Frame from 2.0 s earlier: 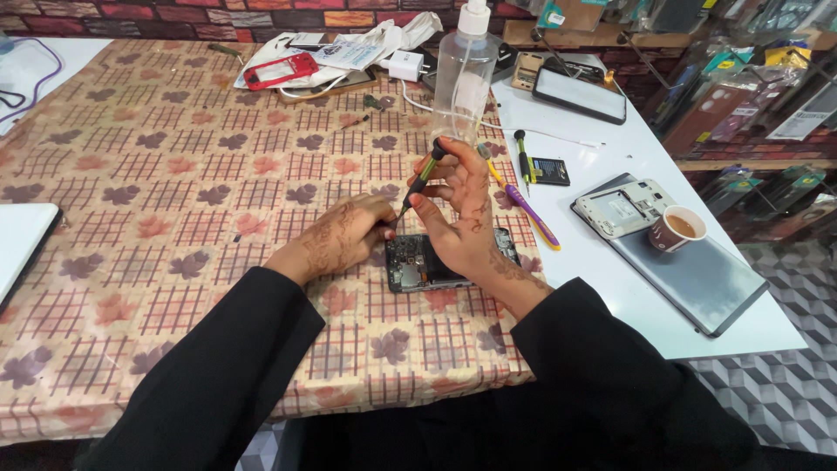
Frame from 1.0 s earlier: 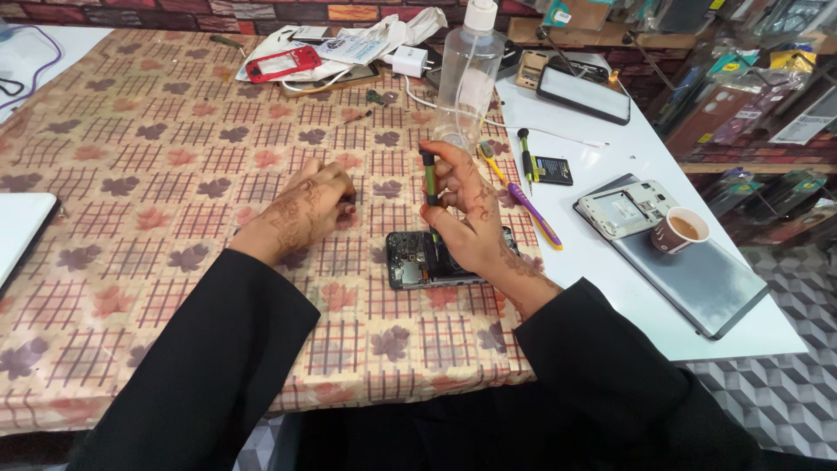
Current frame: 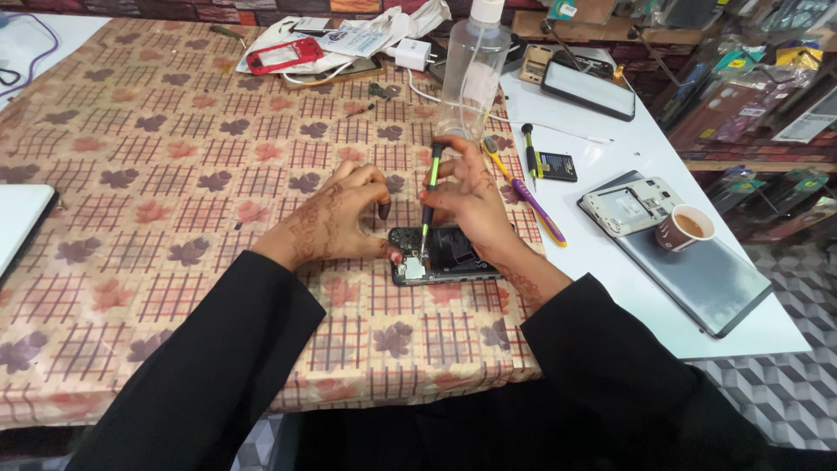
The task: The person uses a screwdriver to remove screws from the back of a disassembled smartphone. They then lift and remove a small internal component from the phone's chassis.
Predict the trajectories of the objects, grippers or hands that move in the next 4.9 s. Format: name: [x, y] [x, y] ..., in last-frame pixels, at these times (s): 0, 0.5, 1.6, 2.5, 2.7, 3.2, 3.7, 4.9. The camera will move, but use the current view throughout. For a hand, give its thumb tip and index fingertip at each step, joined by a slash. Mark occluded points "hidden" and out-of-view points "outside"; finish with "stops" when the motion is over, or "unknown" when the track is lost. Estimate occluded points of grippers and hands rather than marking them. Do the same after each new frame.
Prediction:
green and black screwdriver: [430, 194] [435, 186] [418, 192] [414, 197] [417, 198] [406, 203] [410, 199] [427, 185]
right hand: [425, 196]/[437, 139] [429, 190]/[449, 128] [411, 200]/[435, 138] [414, 199]/[430, 146] [416, 196]/[431, 143] [403, 209]/[409, 149] [408, 205]/[414, 145] [426, 185]/[443, 127]

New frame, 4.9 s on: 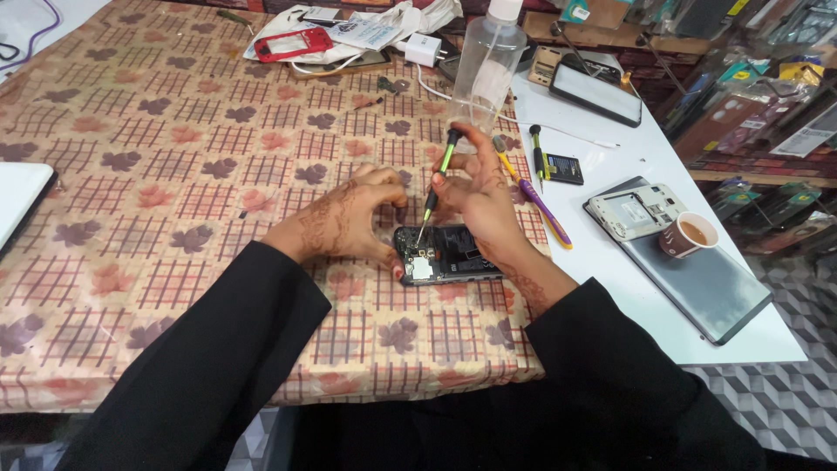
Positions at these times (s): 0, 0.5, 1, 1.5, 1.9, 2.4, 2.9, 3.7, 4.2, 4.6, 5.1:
green and black screwdriver: [437, 181] [473, 165] [496, 147] [522, 140] [502, 162] [534, 192] [547, 227] [510, 215] stops
opened black smartphone chassis: [455, 254] [455, 253] [456, 246] [459, 207] [451, 205] [453, 205] [446, 223] [439, 227] stops
small phone circuit board: [417, 255] [417, 252] [417, 244] [416, 198] [409, 200] [376, 182] [328, 150] [309, 164] [289, 136] [298, 137] [308, 144]
yellow and purple toothbrush: [531, 191] [531, 191] [531, 191] [531, 191] [531, 191] [531, 191] [531, 191] [531, 191] [531, 191] [540, 194] [551, 161]
left hand: [392, 275]/[397, 211] [409, 294]/[426, 231] [409, 278]/[419, 219] [405, 226]/[428, 181] [412, 233]/[417, 162] [366, 158]/[372, 153] [346, 140]/[341, 155] [308, 146]/[292, 130] [289, 141]/[268, 119] [294, 141]/[280, 118] [297, 135]/[292, 116]
right hand: [435, 181]/[456, 123] [465, 159]/[504, 115] [486, 141]/[539, 98] [506, 138]/[576, 106] [488, 149]/[531, 109] [477, 151]/[513, 111] [455, 165]/[452, 134] [437, 188]/[431, 177] [534, 147]/[541, 145] [516, 201]/[536, 185] [538, 158]/[549, 162]

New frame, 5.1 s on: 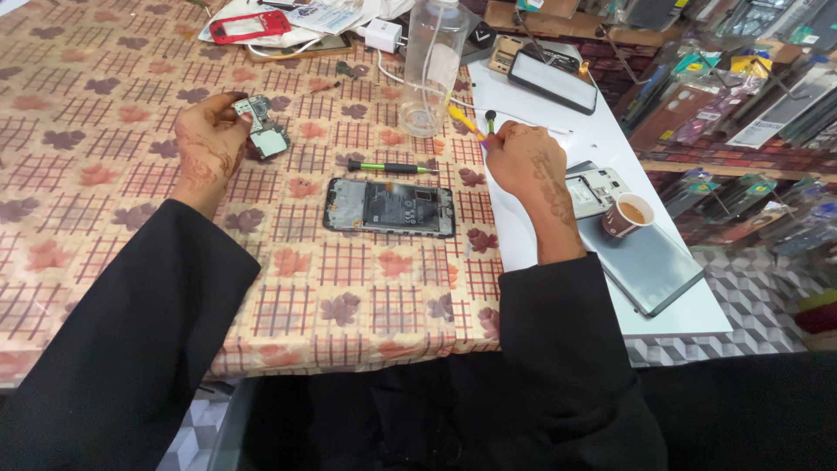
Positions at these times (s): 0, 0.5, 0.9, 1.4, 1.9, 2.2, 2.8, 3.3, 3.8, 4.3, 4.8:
opened black smartphone chassis: [390, 208] [390, 208] [388, 207] [380, 175] stops
small phone circuit board: [262, 127] [280, 131] [275, 133] [291, 124] [292, 118] [292, 119] [297, 119] [296, 123] [298, 126] stops
yellow and purple toothbrush: [487, 140] [437, 148] [410, 179] [419, 157] [448, 178] stops
clear spray bottle with white nozzle: [433, 62] [433, 62] [433, 62] [433, 62] [433, 62] [433, 62] [457, 38] [467, 36] [472, 67] [463, 78] [468, 70]
left hand: [249, 117]/[244, 98] [260, 110]/[264, 104] [258, 111]/[261, 104] [265, 106]/[271, 101] [280, 136]/[275, 100] [285, 139]/[271, 92] [286, 141]/[277, 95] [288, 143]/[279, 94] stops
right hand: [486, 142]/[498, 146] [428, 166]/[448, 167] [405, 244]/[403, 171] [427, 147]/[426, 146] [448, 131]/[473, 106] [419, 122]/[475, 62] [425, 75]/[491, 33] [429, 76]/[478, 41] [428, 112]/[509, 54] [454, 85]/outside [444, 83]/outside

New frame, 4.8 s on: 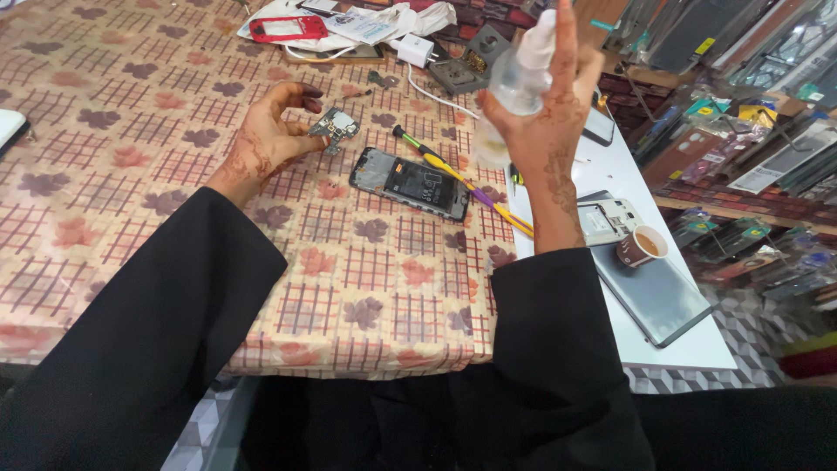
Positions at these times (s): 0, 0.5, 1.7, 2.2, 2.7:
small phone circuit board: [335, 128] [334, 131] [348, 125] [348, 125] [361, 157]
clear spray bottle with white nozzle: [515, 89] [528, 99] [424, 196] [429, 199] [443, 195]
left hand: [324, 143]/[318, 93] [324, 145]/[316, 94] [345, 147]/[338, 85] [337, 141]/[341, 80] [346, 175]/[372, 104]
right hand: [485, 99]/[568, 12] [523, 69]/[639, 27] [382, 191]/[366, 94] [390, 198]/[359, 97] [422, 189]/[380, 85]

